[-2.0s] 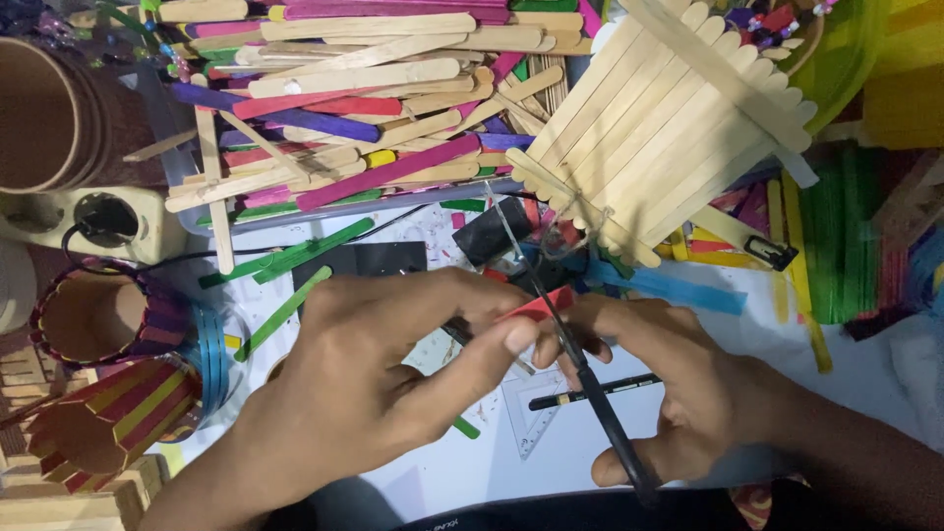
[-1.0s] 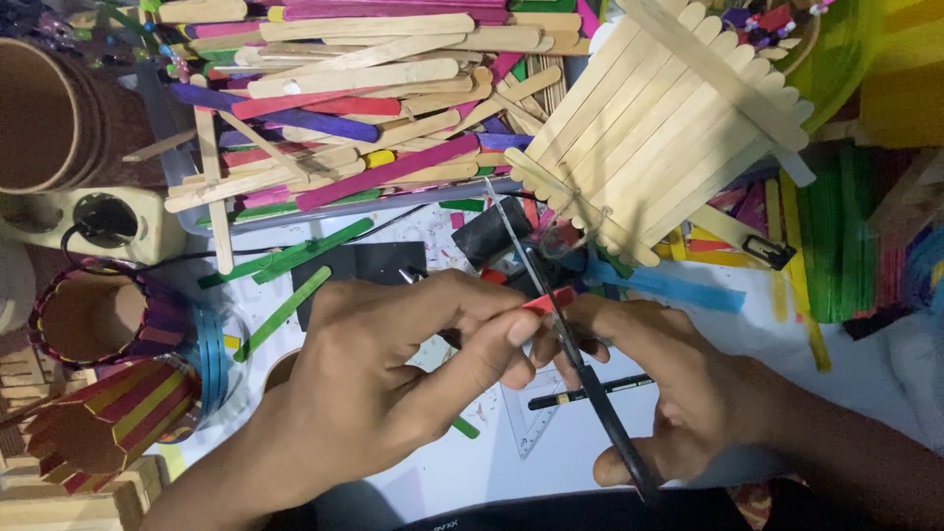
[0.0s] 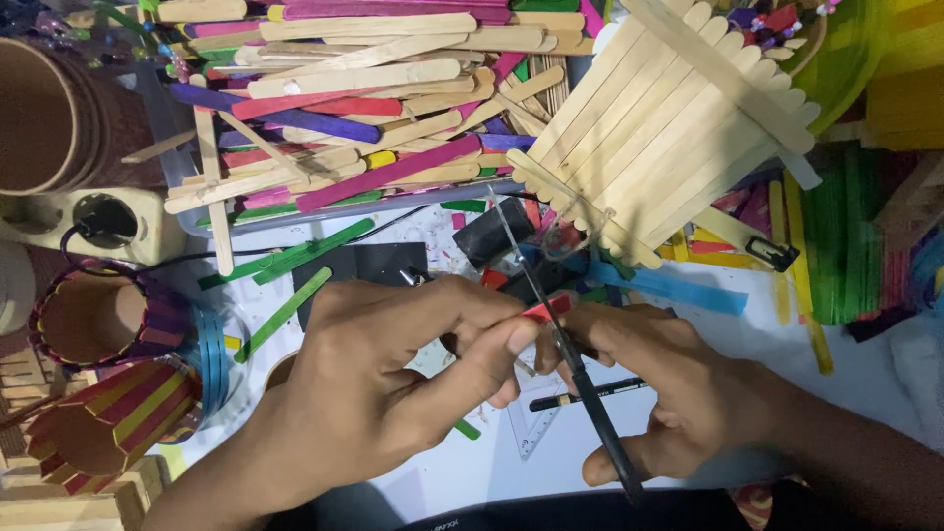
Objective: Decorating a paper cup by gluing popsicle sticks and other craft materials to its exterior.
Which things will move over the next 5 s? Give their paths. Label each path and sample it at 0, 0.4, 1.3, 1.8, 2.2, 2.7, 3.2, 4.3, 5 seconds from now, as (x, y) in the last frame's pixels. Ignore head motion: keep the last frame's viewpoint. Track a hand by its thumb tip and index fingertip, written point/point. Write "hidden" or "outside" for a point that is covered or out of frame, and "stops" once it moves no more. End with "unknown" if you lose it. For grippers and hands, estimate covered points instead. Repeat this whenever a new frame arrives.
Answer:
black-handled scissors: (569, 354) (568, 355) (567, 359) (567, 364) (566, 363) (573, 364) (572, 365) (653, 338) (743, 402)
small red popsicle stick piece: (541, 310) (538, 314) (536, 321) (537, 327) (537, 329) (543, 333) (549, 337) hidden (513, 321)
left hand: (523, 341)/(531, 343) (523, 340)/(527, 350) (520, 346)/(531, 352) (521, 352)/(530, 366) (522, 356)/(527, 367) (530, 354)/(535, 372) (536, 358)/(538, 377) (559, 371)/(561, 333) (507, 342)/(506, 336)
right hand: (590, 470)/(550, 304) (588, 471)/(556, 305) (585, 466)/(551, 313) (585, 470)/(539, 320) (582, 470)/(545, 315) (592, 469)/(587, 298) (583, 472)/(588, 306) (674, 352)/(623, 308) (719, 478)/(717, 344)

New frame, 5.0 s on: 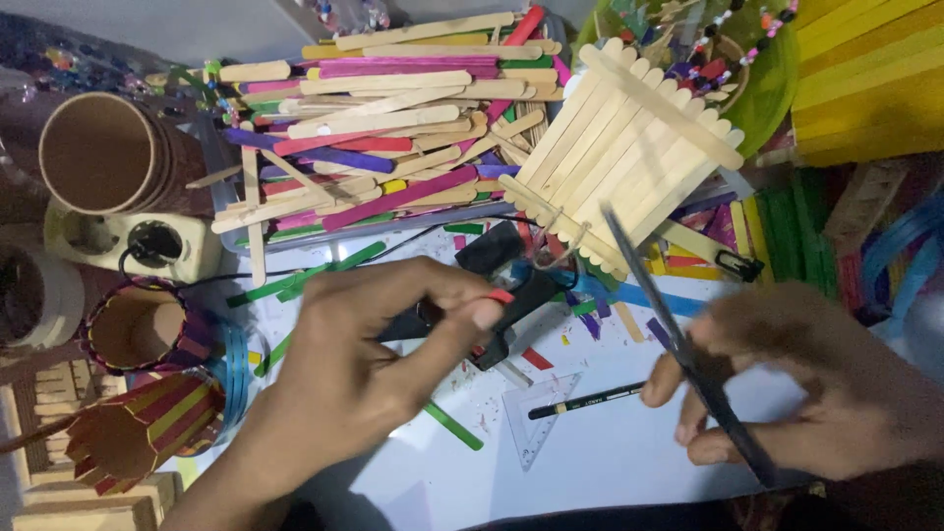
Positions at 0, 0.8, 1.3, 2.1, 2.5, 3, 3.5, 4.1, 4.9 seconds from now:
black-handled scissors: (687, 358) (647, 326) stops
small red popsicle stick piece: (500, 296) (442, 310) (415, 320) (453, 349) (454, 369) (429, 333) (450, 325) (477, 316) hidden
black hot glue gun: (499, 324) (473, 346) (473, 341) (547, 357) (546, 374) (535, 384) stops
large black sandpaper sheet: (398, 322) (398, 322) (398, 322) (470, 351) (477, 371) (454, 342) (462, 308) (458, 302) (452, 318)
left hand: (495, 310)/(495, 311) (434, 321)/(424, 323) (399, 331)/(405, 332) (441, 357)/(436, 365) (438, 375)/(433, 385) (408, 350)/(408, 349) (445, 330)/(438, 319) (452, 319)/(470, 309) (437, 338)/(453, 273)
right hand: (695, 458)/(676, 327) (479, 398)/(474, 315) (489, 372)/(472, 316) (555, 380)/(529, 325) (532, 391)/(530, 330) (543, 425)/(524, 355) (505, 354)/(499, 315) (489, 321)/(484, 317) (504, 300)/(499, 313)

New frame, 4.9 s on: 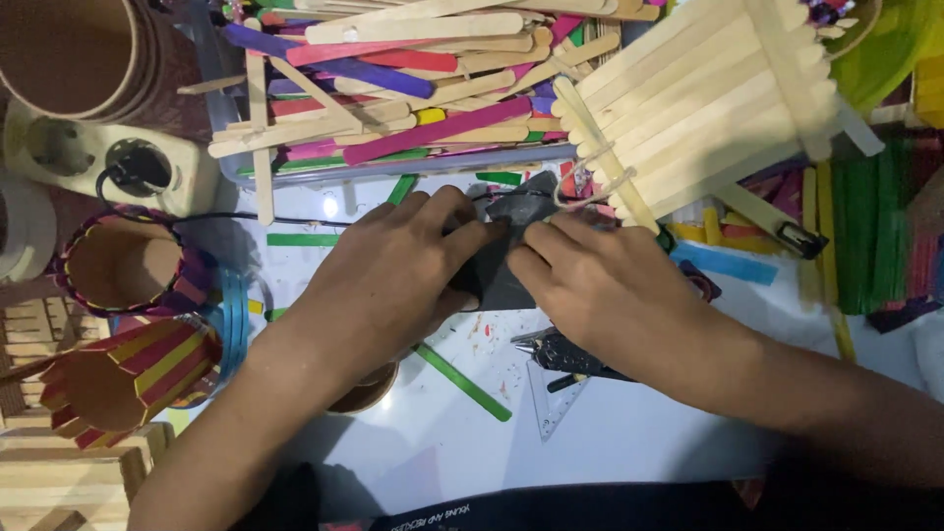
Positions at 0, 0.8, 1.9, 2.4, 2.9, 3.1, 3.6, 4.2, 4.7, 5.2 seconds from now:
large black sandpaper sheet: (494, 276) (502, 280) (505, 290) (489, 280) (494, 279) (507, 282) (515, 277) (517, 281) (508, 280) (499, 275)
left hand: (467, 298)/(492, 226) (484, 291)/(514, 236) (478, 288)/(505, 243) (434, 273)/(484, 240) (473, 300)/(480, 239) (490, 275)/(486, 243) (514, 295)/(503, 239) (511, 292)/(501, 236) (513, 287)/(500, 233) (520, 281)/(500, 235)
right hand: (548, 260)/(542, 274) (558, 269)/(529, 270) (559, 263)/(555, 277) (573, 312)/(555, 309) (570, 269)/(557, 276) (553, 255)/(548, 276) (558, 247)/(558, 264) (543, 252)/(549, 273) (535, 251)/(540, 270) (530, 264)/(541, 288)

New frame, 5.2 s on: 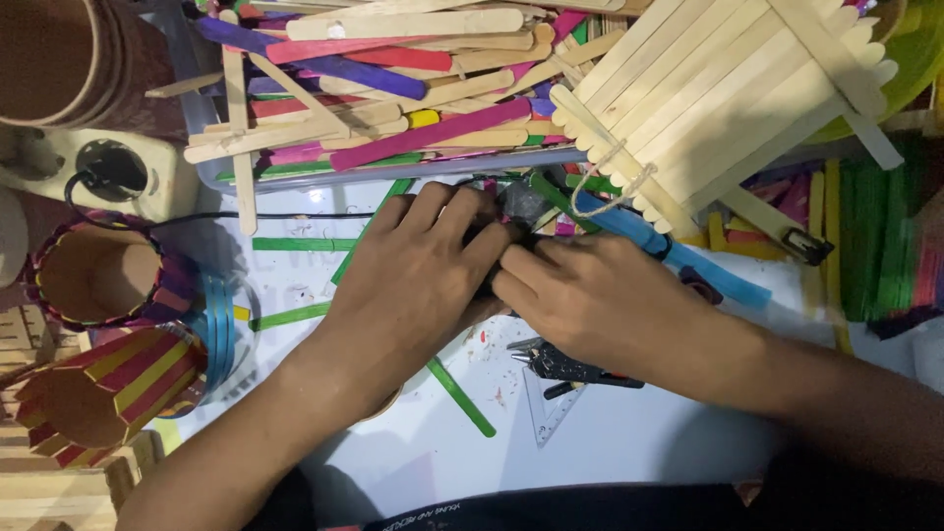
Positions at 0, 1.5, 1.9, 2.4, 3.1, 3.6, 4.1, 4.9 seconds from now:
right hand: (523, 271)/(534, 296) (525, 280)/(508, 263) (544, 283)/(513, 268) (547, 271)/(524, 279) (531, 263)/(539, 299) (529, 285)/(532, 299) (530, 276)/(522, 302) (509, 272)/(523, 303)

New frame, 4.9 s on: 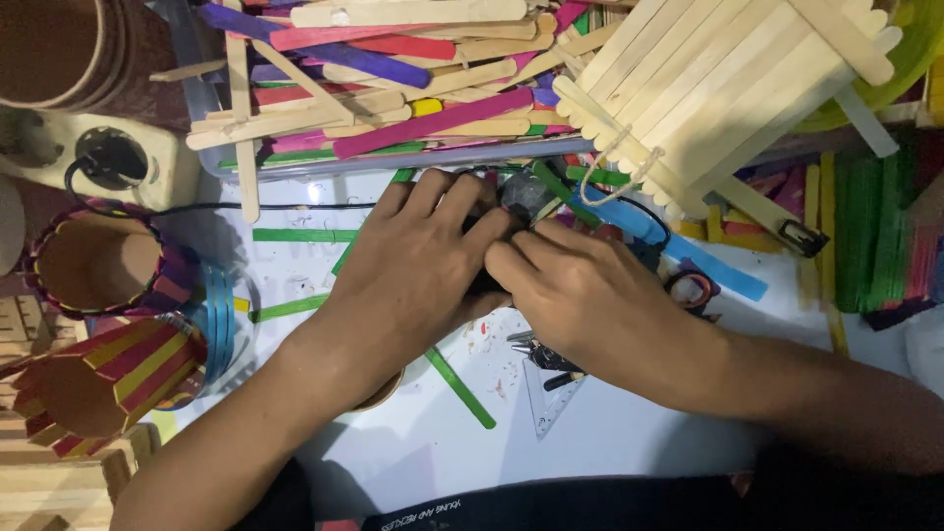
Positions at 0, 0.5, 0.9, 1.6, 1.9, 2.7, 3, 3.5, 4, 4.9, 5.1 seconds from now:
small red popsicle stick piece: hidden hidden hidden (520, 351) (517, 314) hidden hidden hidden hidden hidden (509, 280)
large black sandpaper sheet: (484, 280) (481, 280) (482, 279) (509, 265) (503, 265) (492, 276) (492, 276) (498, 277) (500, 279) (500, 276) (497, 269)
left hand: (513, 290)/(495, 223) (514, 288)/(496, 223) (512, 286)/(497, 221) (490, 294)/(501, 226) (493, 294)/(498, 229) (493, 289)/(494, 229) (494, 288)/(494, 231) (494, 288)/(494, 231) (493, 286)/(494, 231) (493, 287)/(494, 231) (500, 291)/(502, 234)
right hand: (510, 262)/(524, 293) (533, 266)/(529, 297) (532, 265)/(529, 296) (534, 341)/(500, 335) (532, 315)/(521, 305) (524, 255)/(540, 275) (527, 244)/(551, 286) (537, 251)/(546, 283) (537, 253)/(551, 289) (541, 261)/(553, 288) (522, 282)/(519, 280)

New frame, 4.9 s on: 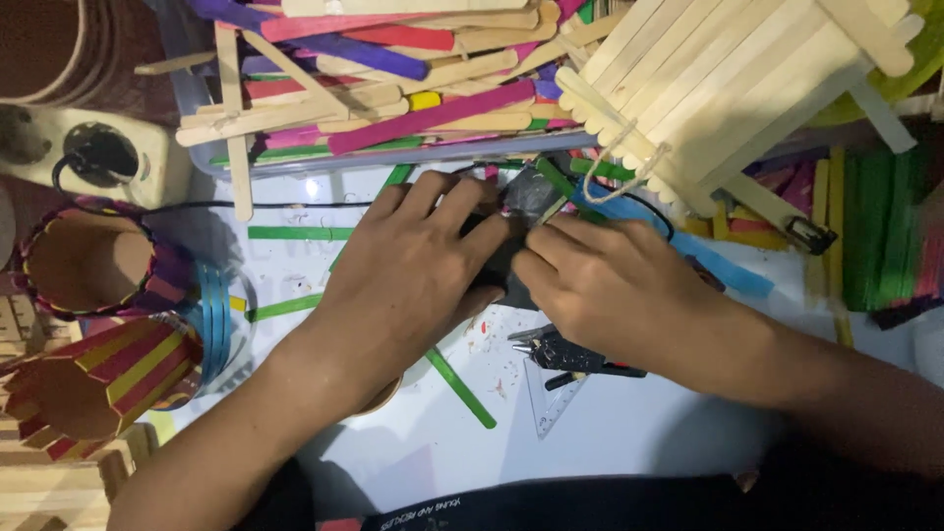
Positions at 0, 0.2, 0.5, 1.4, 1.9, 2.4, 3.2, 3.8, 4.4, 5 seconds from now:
small red popsicle stick piece: hidden (511, 279) (531, 295) (548, 301) (561, 296) (511, 296) hidden hidden hidden hidden
black hot glue gun: (572, 353) (572, 353) (572, 353) (572, 353) (572, 353) (572, 353) (591, 348) (609, 355) (691, 337) (695, 317)
large black sandpaper sheet: (501, 274) (498, 267) (510, 241) (510, 241) (510, 241) (510, 241) (507, 259) (506, 259) (463, 241) (465, 238)
left hand: (494, 285)/(495, 228) (501, 290)/(503, 231) (526, 301)/(496, 276) (552, 308)/(553, 276) (485, 272)/(485, 227) (510, 315)/(472, 281) (500, 284)/(464, 286) (480, 277)/(452, 251) (443, 261)/(417, 237) (440, 262)/(422, 245)
right hand: (542, 259)/(555, 287) (524, 282)/(521, 280) (547, 276)/(529, 286) (563, 296)/(555, 302) (580, 286)/(563, 292) (526, 296)/(519, 298) (666, 335)/(591, 319) (683, 310)/(600, 305) (662, 367)/(641, 294) (716, 375)/(664, 303)

